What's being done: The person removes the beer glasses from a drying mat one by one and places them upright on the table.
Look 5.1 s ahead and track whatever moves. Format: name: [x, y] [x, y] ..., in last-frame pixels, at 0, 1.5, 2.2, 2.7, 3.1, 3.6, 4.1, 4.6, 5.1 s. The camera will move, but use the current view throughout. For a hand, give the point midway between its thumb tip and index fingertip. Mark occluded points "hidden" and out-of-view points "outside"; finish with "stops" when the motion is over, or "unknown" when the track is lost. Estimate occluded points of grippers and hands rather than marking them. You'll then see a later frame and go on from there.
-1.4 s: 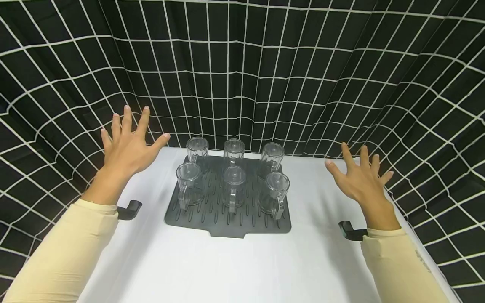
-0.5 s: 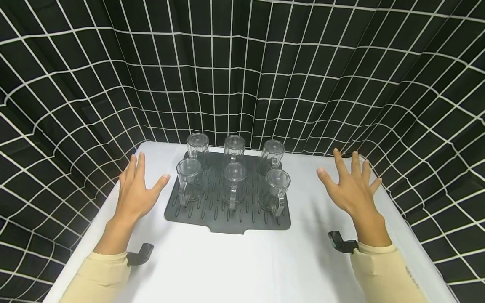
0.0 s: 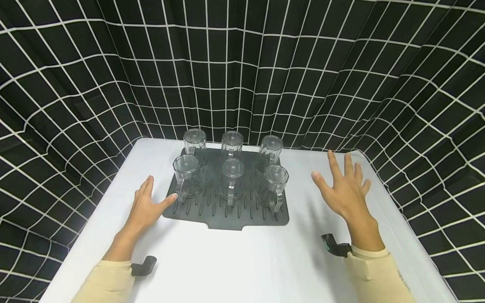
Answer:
left hand: [166, 185] [176, 206] stops
right hand: [328, 161] [310, 181] [295, 195] [288, 198] [284, 201] [283, 202] [281, 201] [282, 202] [286, 197]

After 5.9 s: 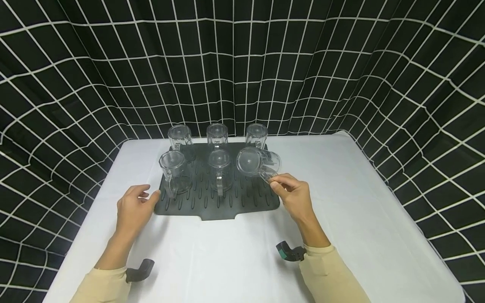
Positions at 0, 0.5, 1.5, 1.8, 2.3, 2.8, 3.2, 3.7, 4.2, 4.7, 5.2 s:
clear glass beer mug: [258, 162] [257, 164] [252, 166] [248, 163] [245, 157] [246, 149] [246, 151] [249, 155] [256, 155] [271, 151] [282, 147]
left hand: [158, 188] [200, 166] [243, 162] [238, 160] [231, 158] [231, 162] [231, 168] [233, 172] [223, 175] [161, 174] [157, 187]
right hand: [275, 182] [274, 185] [264, 191] [264, 186] [284, 169] [279, 165] [278, 163] [281, 166] [278, 171] [289, 168] [298, 163]

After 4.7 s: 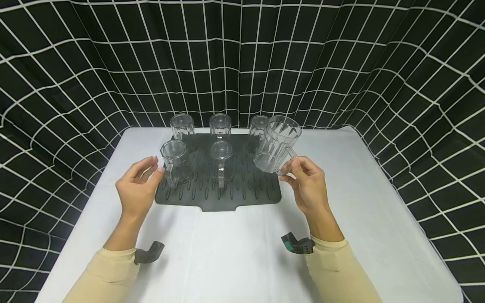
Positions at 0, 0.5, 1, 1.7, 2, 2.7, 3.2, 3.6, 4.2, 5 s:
clear glass beer mug: [277, 146] [289, 142] [308, 129] [304, 129] [299, 132] [296, 135] stops
left hand: [163, 165] [159, 177] [168, 190] stops
right hand: [294, 163] [304, 159] [320, 145] [316, 140] [311, 141] [306, 146] [308, 145] [320, 137] [316, 128] [266, 151]

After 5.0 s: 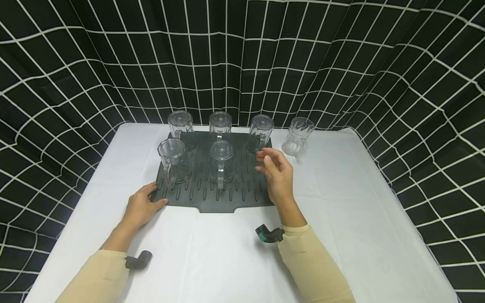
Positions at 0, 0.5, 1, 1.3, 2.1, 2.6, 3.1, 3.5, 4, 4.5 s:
clear glass beer mug: [222, 162] [222, 162] [222, 162] [222, 162] [218, 161] [221, 156] [224, 155] [230, 152] [237, 155] [236, 161]
left hand: [165, 191] [165, 191] [165, 191] [165, 191] [164, 192] [165, 192] [147, 188] [162, 169] [199, 156] [218, 151]
right hand: [269, 153] [245, 167] [230, 173] [225, 176] [227, 179] [235, 176] [240, 177] [246, 178] [250, 179] [247, 186]

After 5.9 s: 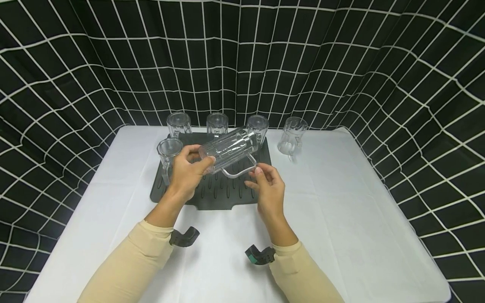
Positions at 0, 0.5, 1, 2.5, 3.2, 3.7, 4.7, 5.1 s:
clear glass beer mug: [230, 151] [234, 151] [241, 153] [294, 147] [337, 131] [329, 132] [319, 136] [318, 136]
left hand: [212, 152] [217, 159] [221, 165] [156, 179] [163, 190] stops
right hand: [262, 166] [261, 165] [258, 171] [309, 167] [352, 148] [343, 145] [331, 147] [332, 146]

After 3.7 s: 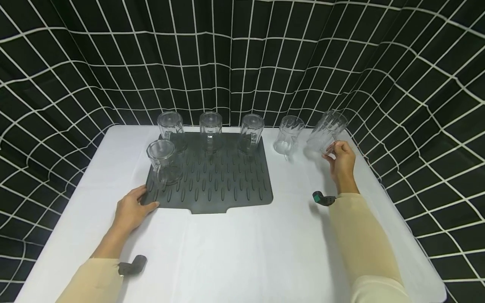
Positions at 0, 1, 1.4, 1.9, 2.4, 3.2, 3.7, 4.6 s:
clear glass beer mug: [327, 133] [316, 136] stops
right hand: [340, 145] [327, 147] [329, 146] [340, 149] [341, 150] [276, 161] [224, 163] [174, 171]

